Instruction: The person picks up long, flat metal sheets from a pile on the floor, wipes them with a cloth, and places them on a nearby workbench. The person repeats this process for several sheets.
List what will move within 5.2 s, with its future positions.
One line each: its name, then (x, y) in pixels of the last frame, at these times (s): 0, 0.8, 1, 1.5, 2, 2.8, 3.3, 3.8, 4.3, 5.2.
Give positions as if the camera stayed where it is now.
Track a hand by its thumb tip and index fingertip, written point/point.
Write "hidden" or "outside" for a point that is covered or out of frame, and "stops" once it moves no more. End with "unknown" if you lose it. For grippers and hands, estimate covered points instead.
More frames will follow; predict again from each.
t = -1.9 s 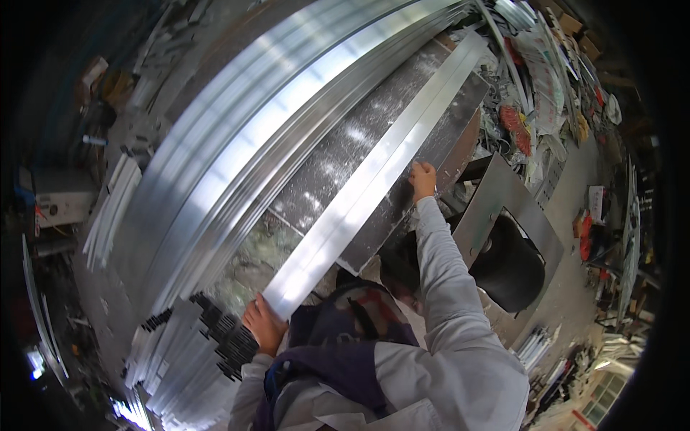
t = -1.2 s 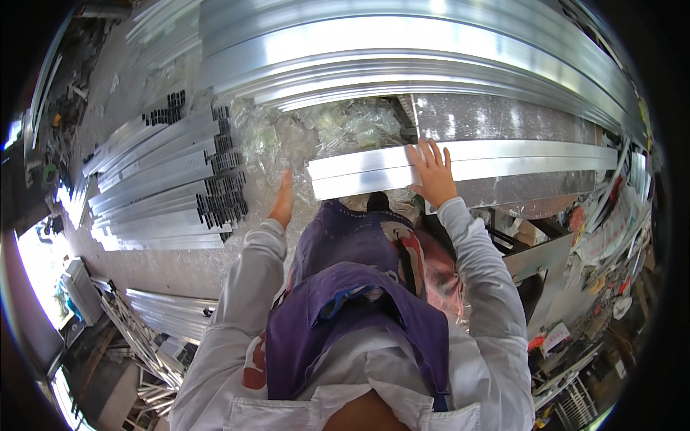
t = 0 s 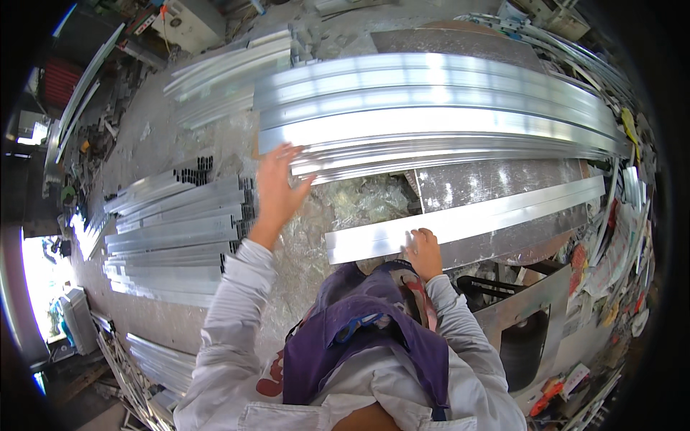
pair of long aluminum strips: (458, 121) (489, 106) (507, 150) (522, 179) (525, 190) (498, 299) (460, 363) (444, 385) (373, 388) (472, 367)
left hand: (312, 179)/(298, 148) (282, 155)/(294, 99) (290, 221)/(296, 151) (355, 231)/(352, 224) (362, 267)/(357, 232) (309, 322)/(315, 301) (336, 381)/(342, 363) (353, 394)/(358, 372) (250, 389)/(249, 374) (423, 382)/(419, 361)
right hand: (406, 250)/(411, 232) (441, 199)/(441, 186) (501, 159)/(481, 141) (495, 195)/(482, 191) (501, 190)/(490, 194) (438, 313)/(440, 295) (438, 362)/(439, 351) (463, 378)/(478, 374) (315, 389)/(321, 387) (501, 353)/(502, 352)

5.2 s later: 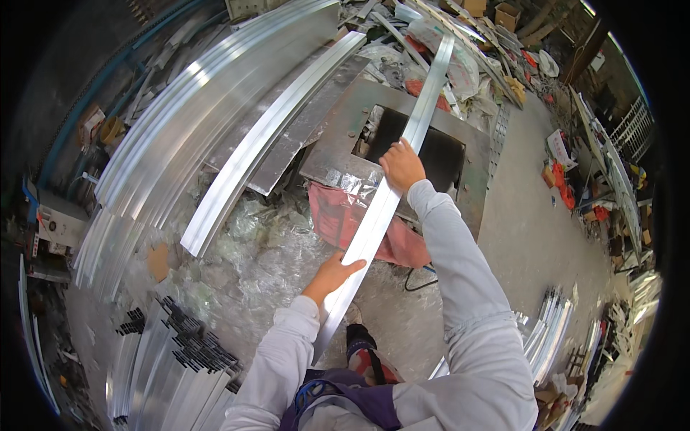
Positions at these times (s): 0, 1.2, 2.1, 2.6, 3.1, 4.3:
pair of long aluminum strips: (383, 205) (361, 262) (347, 283) (325, 329) (375, 226) (342, 297)
left hand: (362, 266)/(346, 261) (308, 375)/(303, 365) (289, 394)/(286, 383) outside (351, 294)/(345, 287) (284, 422)/(279, 413)
right hand: (382, 164)/(387, 165) (322, 305)/(327, 302) (291, 349)/(299, 346) (277, 416)/(261, 414) (377, 232)/(367, 221) (297, 375)/(294, 375)

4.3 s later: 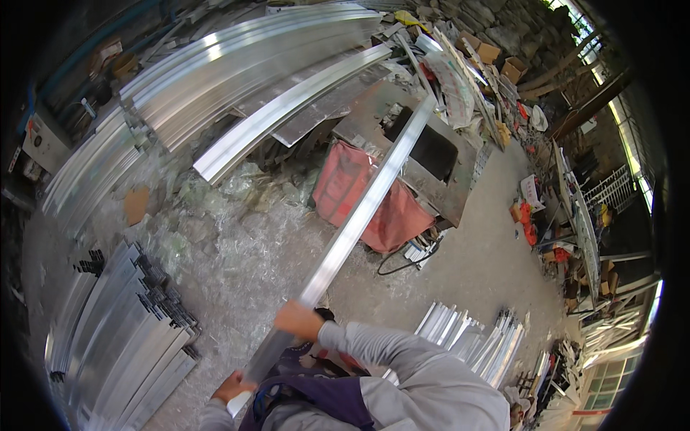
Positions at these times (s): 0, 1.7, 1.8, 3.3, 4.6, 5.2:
pair of long aluminum strips: (340, 250) (373, 192) (375, 194) (342, 221) (317, 273) (391, 186)
left hand: (256, 385)/(248, 376) (321, 280)/(303, 275) (329, 269)/(309, 264) (261, 357)/(242, 345) (206, 386)/(210, 389) (370, 228)/(355, 226)
right hand: (286, 323)/(283, 322) (358, 207)/(355, 203) (368, 199)/(364, 194) (298, 280)/(294, 278) (255, 355)/(251, 350) (405, 160)/(402, 156)

